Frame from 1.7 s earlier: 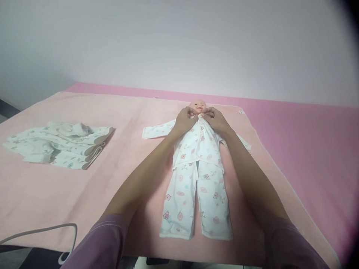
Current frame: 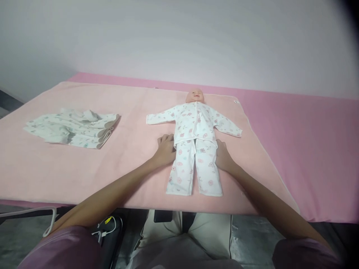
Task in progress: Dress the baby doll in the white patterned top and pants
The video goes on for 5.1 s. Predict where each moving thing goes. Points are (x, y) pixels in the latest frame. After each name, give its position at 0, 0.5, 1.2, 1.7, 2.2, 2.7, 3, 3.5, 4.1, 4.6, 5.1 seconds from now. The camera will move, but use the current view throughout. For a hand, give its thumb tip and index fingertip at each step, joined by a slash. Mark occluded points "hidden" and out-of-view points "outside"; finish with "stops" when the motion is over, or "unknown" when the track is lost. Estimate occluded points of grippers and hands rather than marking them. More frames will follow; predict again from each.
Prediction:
black smartphone: (163, 215) (163, 215) (163, 215) (163, 215) (163, 215) (163, 215) (163, 215) (163, 215) (163, 215) (165, 215) (171, 225)
left hand: (183, 150)/(180, 151) (184, 152)/(176, 153) (183, 164)/(182, 159) (179, 182)/(172, 168) (167, 201)/(164, 183) (192, 171)/(180, 163) (188, 173)/(177, 158) (182, 181)/(171, 160) (155, 228)/(156, 217) (156, 206)/(158, 206) (164, 215)/(162, 214)
right hand: (206, 150)/(207, 152) (208, 151)/(212, 156) (207, 164)/(204, 165) (210, 176)/(211, 168) (223, 193)/(227, 182) (201, 172)/(203, 161) (208, 175)/(206, 160) (217, 185)/(223, 164) (190, 251)/(193, 248) (166, 218)/(173, 212) (166, 239)/(174, 212)

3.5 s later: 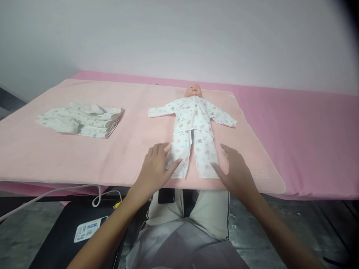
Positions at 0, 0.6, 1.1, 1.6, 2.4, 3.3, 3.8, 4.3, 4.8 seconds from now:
black smartphone: (166, 195) (166, 195) (168, 195) (173, 202) (187, 195) stops
left hand: (182, 160)/(172, 145) (159, 201)/(159, 195) (159, 188)/(161, 190) (166, 195)/(164, 196) (182, 189)/(185, 183) stops
right hand: (212, 164)/(218, 146) (191, 222)/(193, 221) (168, 199)/(174, 195) (169, 215)/(176, 195) (185, 204)/(190, 181) (185, 203)/(191, 179) (187, 200)/(191, 180) (185, 204)/(190, 179) (185, 203)/(189, 180)

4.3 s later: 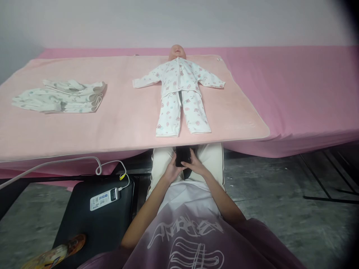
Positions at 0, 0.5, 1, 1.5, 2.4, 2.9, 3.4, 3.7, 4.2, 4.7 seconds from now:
right hand: (181, 163)/(185, 145) (181, 162)/(184, 147) (182, 163)/(184, 147) (182, 162)/(184, 147) (185, 159)/(184, 147) (185, 161)/(184, 148) (183, 162)/(183, 147) (185, 160)/(183, 147) (185, 160)/(183, 148) (188, 154)/(184, 150)

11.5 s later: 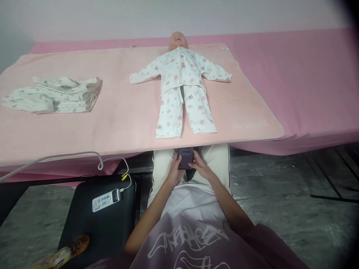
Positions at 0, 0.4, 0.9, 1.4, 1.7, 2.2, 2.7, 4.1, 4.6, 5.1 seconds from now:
left hand: (181, 155)/(183, 150) (177, 154)/(183, 151) (183, 160)/(184, 151) (180, 158)/(183, 150) (179, 156)/(183, 150) (177, 156)/(183, 150) (181, 156)/(184, 149) (186, 161)/(183, 150) (182, 159)/(183, 149) (181, 156)/(184, 151)

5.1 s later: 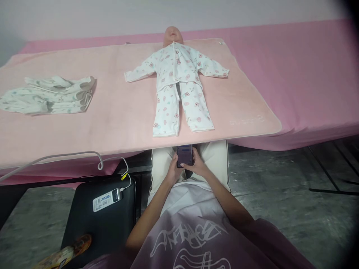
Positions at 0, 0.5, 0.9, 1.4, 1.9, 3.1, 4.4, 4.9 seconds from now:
left hand: (179, 154)/(182, 149) (185, 161)/(181, 147) (183, 159)/(180, 147) (182, 159)/(181, 147) (183, 158)/(181, 148) (183, 158)/(180, 147) (177, 155)/(181, 149) (177, 154)/(181, 149)
right hand: (181, 164)/(186, 147) (187, 159)/(186, 146) (187, 160)/(185, 145) (186, 161)/(186, 146) (187, 161)/(186, 146) (188, 159)/(186, 145) (186, 162)/(186, 145) (186, 162)/(185, 146)

